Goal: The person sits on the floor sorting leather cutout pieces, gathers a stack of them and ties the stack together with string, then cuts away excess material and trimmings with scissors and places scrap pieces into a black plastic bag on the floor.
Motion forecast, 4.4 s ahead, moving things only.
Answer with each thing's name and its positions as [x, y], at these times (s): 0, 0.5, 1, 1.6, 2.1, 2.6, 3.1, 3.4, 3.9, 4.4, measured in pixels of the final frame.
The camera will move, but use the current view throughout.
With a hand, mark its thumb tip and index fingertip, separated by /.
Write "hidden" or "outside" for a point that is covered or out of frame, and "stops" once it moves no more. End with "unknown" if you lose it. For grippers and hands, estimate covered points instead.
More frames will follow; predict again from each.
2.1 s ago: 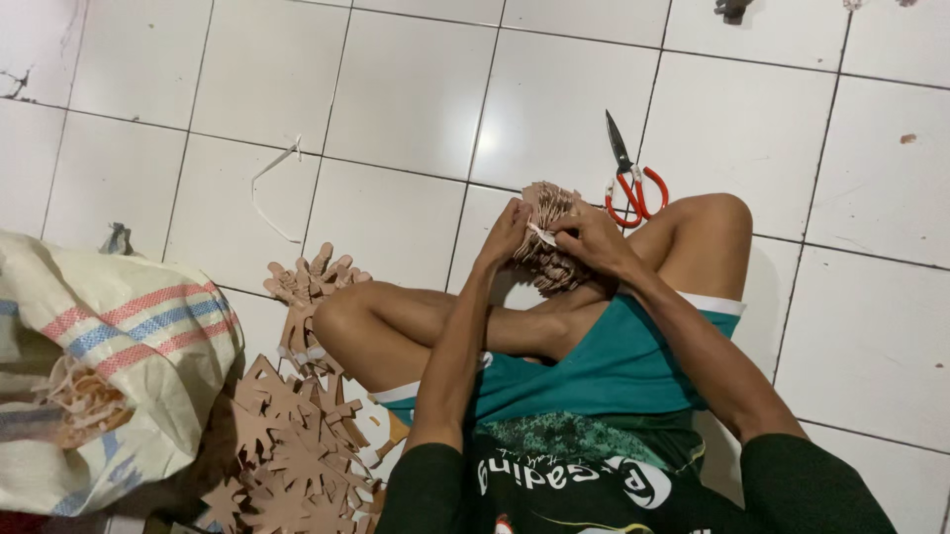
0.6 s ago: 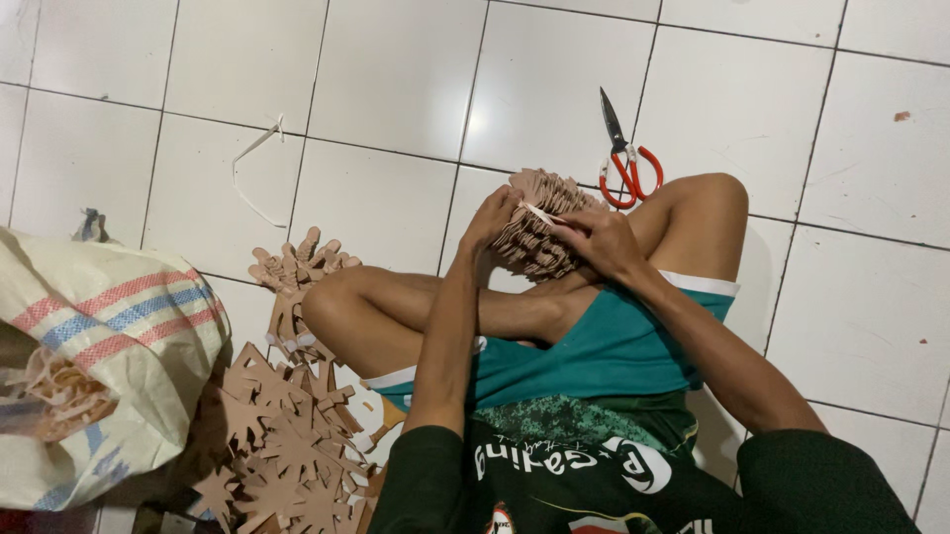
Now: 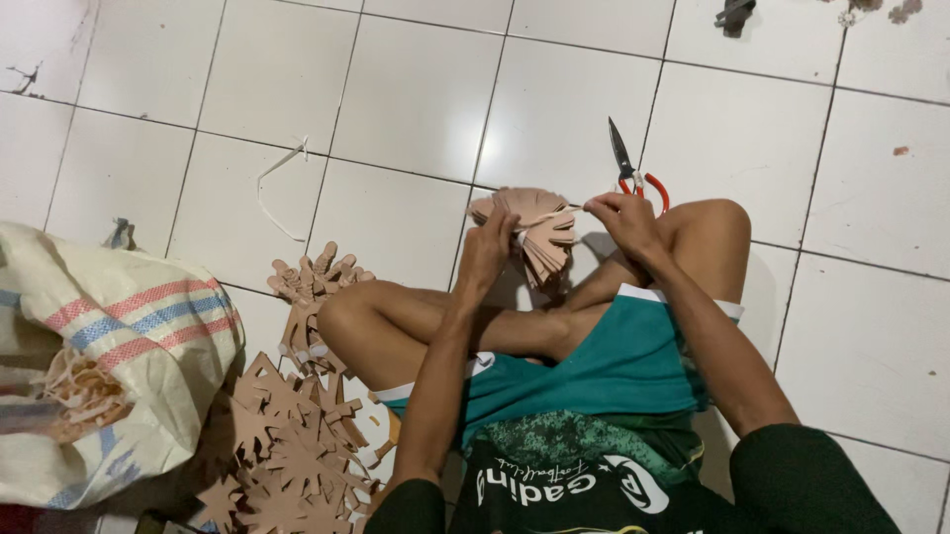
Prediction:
stack of tan leather cutouts: [531, 230] [556, 222] [586, 214] [607, 214] [619, 225] [623, 223] [625, 230] [620, 232] [624, 212] [615, 211]
pale tying string: [552, 217] [591, 207] [622, 179] [640, 198] [646, 186] [643, 196] [632, 220] [626, 216] [625, 195] [620, 185]
left hand: [511, 213]/[515, 218] [587, 221]/[586, 222] [603, 194]/[605, 197] [638, 178]/[636, 190] [644, 212]/[647, 190] [641, 198]/[643, 177] [622, 215]/[616, 208] [615, 219]/[609, 212] [617, 210]/[603, 204] [607, 186]/[592, 194]
right hand: [589, 207]/[591, 206] [594, 179]/[603, 186] [620, 153]/[623, 175] [638, 212]/[636, 200] [646, 199]/[633, 211] [655, 196]/[638, 199] [646, 199]/[643, 199] [634, 198]/[649, 211] [639, 177]/[660, 193] [631, 158]/[649, 163]

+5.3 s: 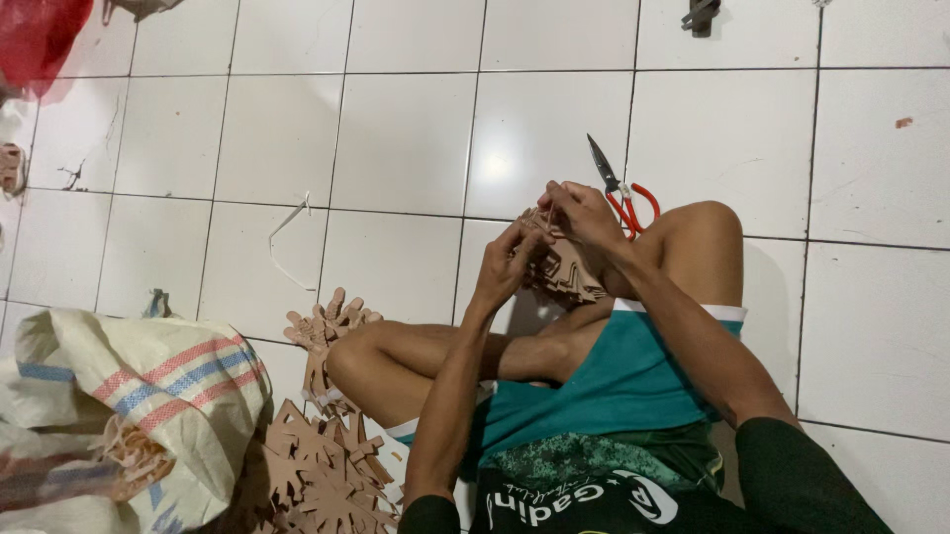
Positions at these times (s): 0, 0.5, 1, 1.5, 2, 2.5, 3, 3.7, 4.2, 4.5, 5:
stack of tan leather cutouts: [558, 261] [554, 247] [539, 257] [541, 250] [523, 247] [502, 263] [490, 260] [486, 272] [454, 234] [409, 210] [371, 188]
pale tying string: [546, 223] [541, 226] [516, 245] [520, 241] [500, 242] [484, 273] [471, 275] [467, 300] [430, 262] [377, 227] [331, 179]
red-handled scissors: [615, 188] [615, 188] [615, 188] [615, 188] [615, 188] [609, 203] [569, 201] [567, 177] stops
left hand: [539, 236]/[546, 242] [531, 242]/[537, 248] [480, 261]/[478, 256] [498, 244]/[489, 248] [496, 256]/[501, 256] [468, 301]/[472, 285] [464, 313]/[452, 310] [469, 323]/[430, 302] [426, 298]/[380, 265] [357, 258]/[328, 238] [308, 187]/[304, 199]
right hand: [553, 186]/[550, 213] [529, 155]/[544, 183] [547, 196]/[549, 192] [523, 249]/[512, 240] [519, 265]/[519, 230] [581, 227]/[612, 197] [548, 264]/[539, 239] [492, 308]/[479, 294] [455, 256]/[447, 244] [386, 224]/[382, 220] [327, 176]/[331, 187]

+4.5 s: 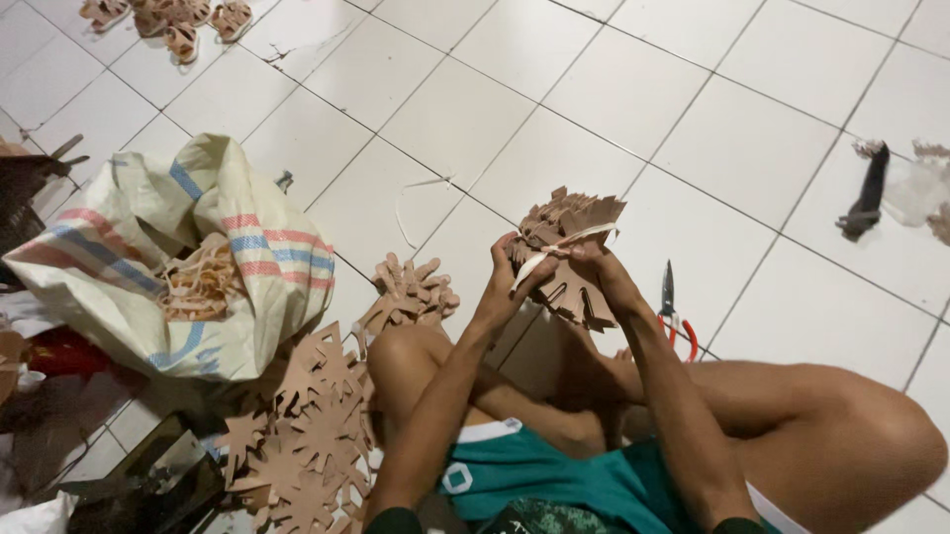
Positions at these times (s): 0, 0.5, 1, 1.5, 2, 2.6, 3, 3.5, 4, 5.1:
stack of tan leather cutouts: [568, 252] [520, 214] [536, 181] [479, 180] [334, 227] [337, 240] stops
pale tying string: [555, 249] [510, 196] [524, 167] [459, 180] [330, 235] stops
red-handled scissors: [669, 314] [669, 314] [669, 314] [669, 314] [669, 314] [669, 314] [668, 309] [633, 304] [630, 307] [628, 297]
left hand: [550, 263]/[513, 233] [497, 185]/[471, 191] [515, 146]/[497, 154] [447, 173]/[444, 179] [319, 224]/[336, 233] [406, 222]/[398, 232] [501, 270]/[491, 268] [533, 272]/[522, 260] [511, 256]/[493, 251] [213, 165]/[215, 164]
right hand: [577, 251]/[561, 246] [516, 187]/[504, 196] [537, 160]/[530, 168] [522, 151]/[496, 162] [460, 265]/[467, 260] [490, 276]/[488, 270] [642, 313]/[667, 301] [630, 326]/[668, 288] [645, 310]/[654, 311] [610, 302]/[628, 292]

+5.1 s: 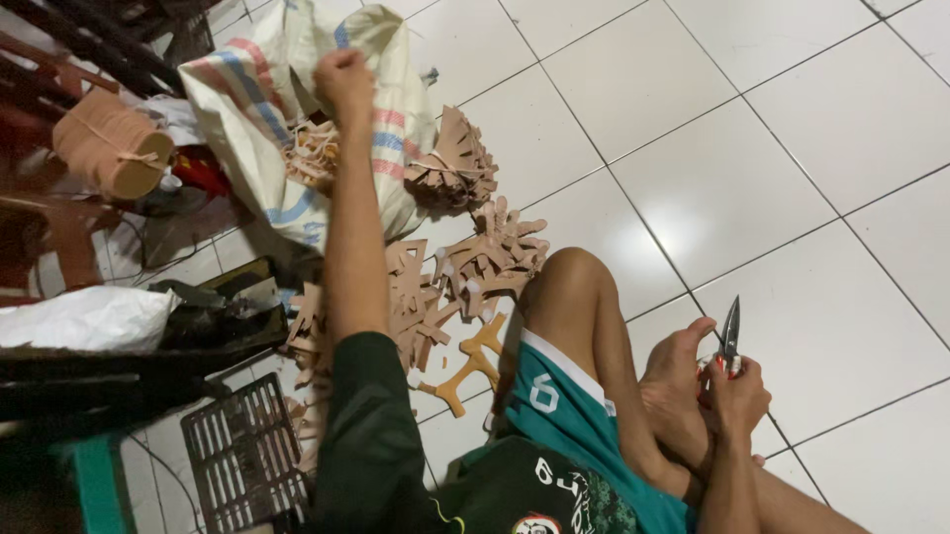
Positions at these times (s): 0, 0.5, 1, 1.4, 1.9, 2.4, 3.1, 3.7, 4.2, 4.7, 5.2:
red-handled scissors: [727, 353] [711, 323] [763, 373] [839, 367] [815, 334] [762, 261] hidden hidden hidden hidden outside
left hand: [364, 49]/[365, 48] [585, 282]/[587, 262] [689, 434]/[686, 403] [843, 397]/[849, 378] [893, 326]/[886, 317] [574, 328]/[557, 320] unknown
right hand: [712, 361]/[739, 359] [696, 353]/[708, 336] [756, 418]/[738, 411] [872, 417]/[855, 407] [876, 330]/[848, 328] [805, 230]/[804, 245] unknown

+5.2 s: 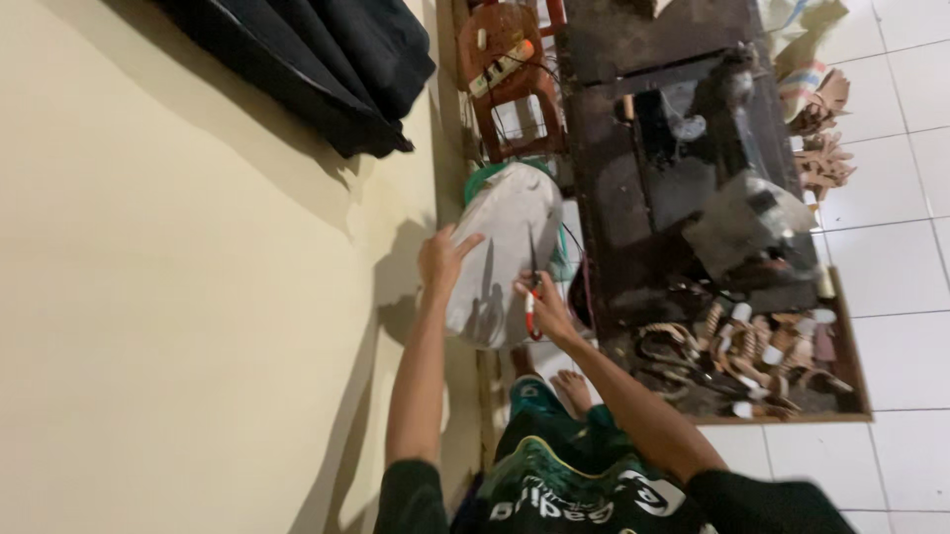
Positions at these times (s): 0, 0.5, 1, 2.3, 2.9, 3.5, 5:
red-handled scissors: [533, 288] [542, 260] [591, 279] [624, 263] [629, 493] [756, 531] [861, 515]
grey cushion: [502, 255] [523, 211] [527, 229] stops
black plastic bag: [691, 344] [691, 344] [691, 344] [691, 344] [691, 344] [691, 344] [746, 435]
left hand: [485, 237]/[456, 232] [509, 164]/[489, 144] [592, 280]/[590, 286] [642, 237]/[642, 236] [631, 478]/[624, 468] [725, 443]/[716, 426] [748, 460]/[803, 440]
right hand: [519, 287]/[523, 278] [533, 242]/[539, 243] [565, 287]/[593, 277] [587, 367]/[600, 360] [644, 517]/[666, 506] [741, 517]/[754, 519] [819, 498]/[845, 507]

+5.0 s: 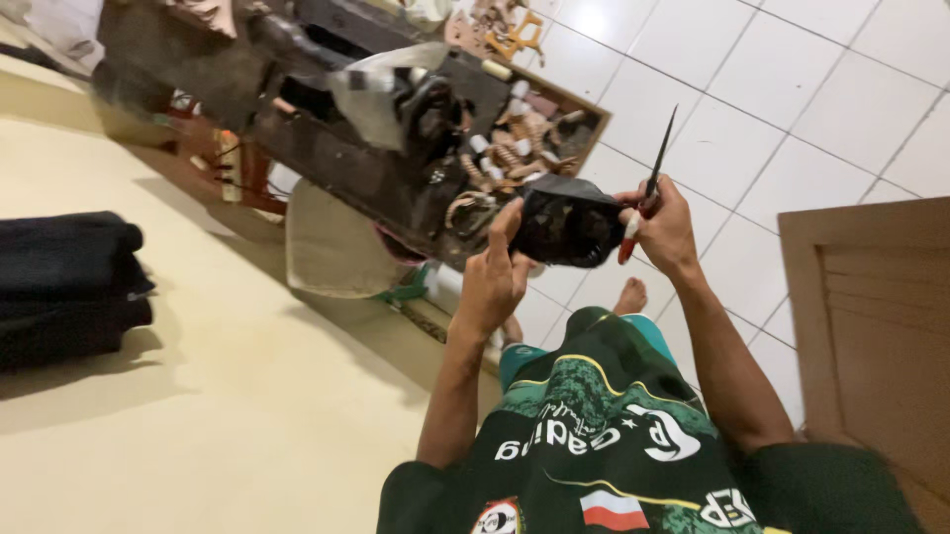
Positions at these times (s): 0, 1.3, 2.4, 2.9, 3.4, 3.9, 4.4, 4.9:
red-handled scissors: [647, 193] [636, 277] [732, 145] [719, 103] [673, 135] [655, 158] stops
black plastic bag: [570, 223] [586, 280] [745, 111] [720, 89] [625, 131] [602, 141] [595, 150] [599, 156]
left hand: [520, 254]/[512, 203] [569, 303]/[577, 256] [763, 98]/[756, 122] [727, 98]/[698, 83] [618, 135]/[598, 126] [590, 151]/[578, 117] [581, 162]/[567, 131] [581, 168]/[560, 145]
right hand: [624, 212]/[639, 198] [611, 273]/[628, 270] [778, 137]/[771, 129] [737, 118]/[740, 84] [670, 130]/[676, 113] [616, 152]/[611, 145] [588, 155]/[587, 153] [613, 151]/[611, 147]

